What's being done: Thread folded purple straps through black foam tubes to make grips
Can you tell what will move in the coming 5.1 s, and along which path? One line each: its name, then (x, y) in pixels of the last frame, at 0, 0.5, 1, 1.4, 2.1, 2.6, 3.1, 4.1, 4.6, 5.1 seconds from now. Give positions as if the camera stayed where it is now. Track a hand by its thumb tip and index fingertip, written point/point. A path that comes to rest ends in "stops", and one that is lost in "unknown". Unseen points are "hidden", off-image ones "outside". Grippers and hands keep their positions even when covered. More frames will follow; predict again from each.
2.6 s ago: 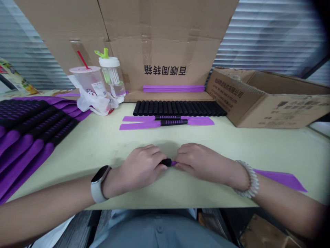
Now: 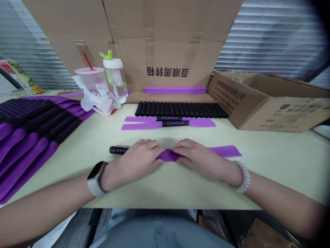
black foam tube: (124, 151) (123, 152) (124, 152) (124, 153) (159, 155) (162, 153) (163, 153) (162, 155) (163, 152) (168, 150)
purple strap: (171, 155) (171, 156) (171, 159) (175, 157) (177, 156) (184, 153) (185, 152) (256, 162) (187, 152) (191, 150)
left hand: (161, 159)/(163, 154) (162, 156)/(163, 157) (163, 157)/(162, 159) (162, 158)/(164, 157) (160, 156)/(162, 153) (157, 155)/(161, 152) (159, 154)/(162, 154) (162, 156)/(165, 156) (153, 155)/(156, 152) (147, 151)/(145, 155)
right hand: (177, 158)/(174, 158) (177, 158)/(173, 158) (173, 161)/(172, 161) (180, 157)/(178, 161) (178, 156)/(176, 160) (185, 152)/(183, 158) (184, 152)/(187, 158) (180, 155)/(184, 163) (186, 152)/(185, 159) (189, 151)/(192, 158)

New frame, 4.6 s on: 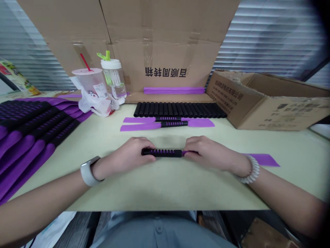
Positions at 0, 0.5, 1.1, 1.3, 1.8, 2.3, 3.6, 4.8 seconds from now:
black foam tube: (162, 152) (167, 151) (167, 149) (167, 149) (167, 150) (172, 150) (168, 148) (183, 123)
purple strap: (187, 152) (190, 151) (190, 149) (189, 149) (189, 150) (246, 149) (233, 150) (159, 121)
left hand: (152, 156)/(155, 152) (146, 152)/(144, 156) (147, 149)/(147, 152) (147, 149)/(147, 152) (148, 151)/(148, 153) (150, 150)/(151, 152) (146, 150)/(145, 152) (123, 120)/(122, 120)
right hand: (186, 153)/(185, 159) (188, 151)/(191, 158) (186, 151)/(190, 158) (187, 150)/(189, 157) (187, 150)/(190, 157) (185, 155)/(182, 153) (180, 152)/(177, 151) (198, 127)/(193, 122)

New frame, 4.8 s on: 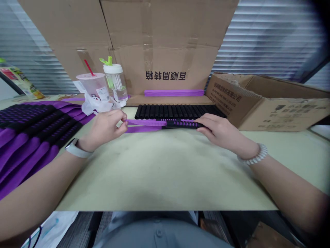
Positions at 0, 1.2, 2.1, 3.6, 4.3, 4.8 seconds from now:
black foam tube: (183, 125) (173, 139) (165, 146) (163, 144) stops
purple strap: (160, 123) (152, 141) (165, 146) (163, 144) (162, 141) (162, 141)
left hand: (125, 122)/(124, 122) (146, 138)/(141, 141) (150, 150)/(152, 142) (148, 148)/(146, 144) (148, 146)/(150, 136) (150, 146)/(152, 140)
right hand: (198, 129)/(193, 124) (187, 140)/(184, 136) (180, 149)/(181, 148) (180, 148)/(184, 151) (182, 147)/(176, 135) (179, 149)/(175, 137)

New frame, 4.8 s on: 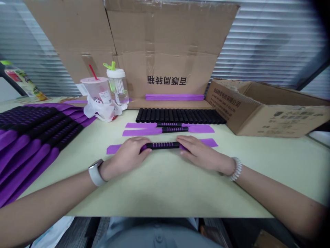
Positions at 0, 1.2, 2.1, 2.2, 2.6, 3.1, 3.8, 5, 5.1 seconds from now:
black foam tube: (163, 145) (163, 137) (163, 138) (164, 137) (168, 134) (176, 132) stops
purple strap: (163, 145) (163, 137) (163, 138) (164, 137) (168, 134) (176, 132) stops
left hand: (151, 149)/(152, 144) (131, 132)/(115, 138) (146, 146)/(146, 131) (147, 147)/(147, 132) (146, 144)/(144, 141) (147, 146)/(146, 134) (149, 149)/(145, 133) stops
right hand: (179, 153)/(175, 141) (200, 127)/(207, 135) (186, 142)/(184, 139) (186, 141)/(185, 140) (189, 137)/(191, 137) (193, 135)/(193, 132) (188, 134)/(185, 131) stops

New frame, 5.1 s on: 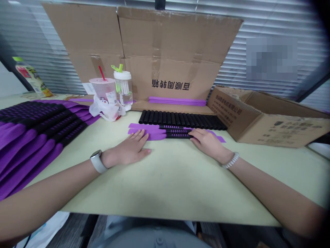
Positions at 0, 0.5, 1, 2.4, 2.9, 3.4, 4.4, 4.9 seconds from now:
purple strap: hidden hidden hidden hidden (175, 100) (176, 101) (192, 64) (174, 155)
right hand: (192, 138)/(188, 135) (189, 140)/(184, 136) (180, 125)/(179, 105) unknown

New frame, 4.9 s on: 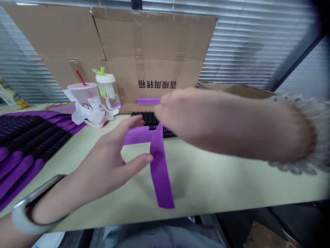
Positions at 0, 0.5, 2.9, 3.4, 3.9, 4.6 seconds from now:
purple strap: (159, 157) (145, 162) hidden hidden (195, 184) (216, 170)
left hand: (149, 151)/(145, 119) (139, 160)/(148, 165) unknown
right hand: (176, 129)/(178, 137) (164, 153)/(168, 167) unknown

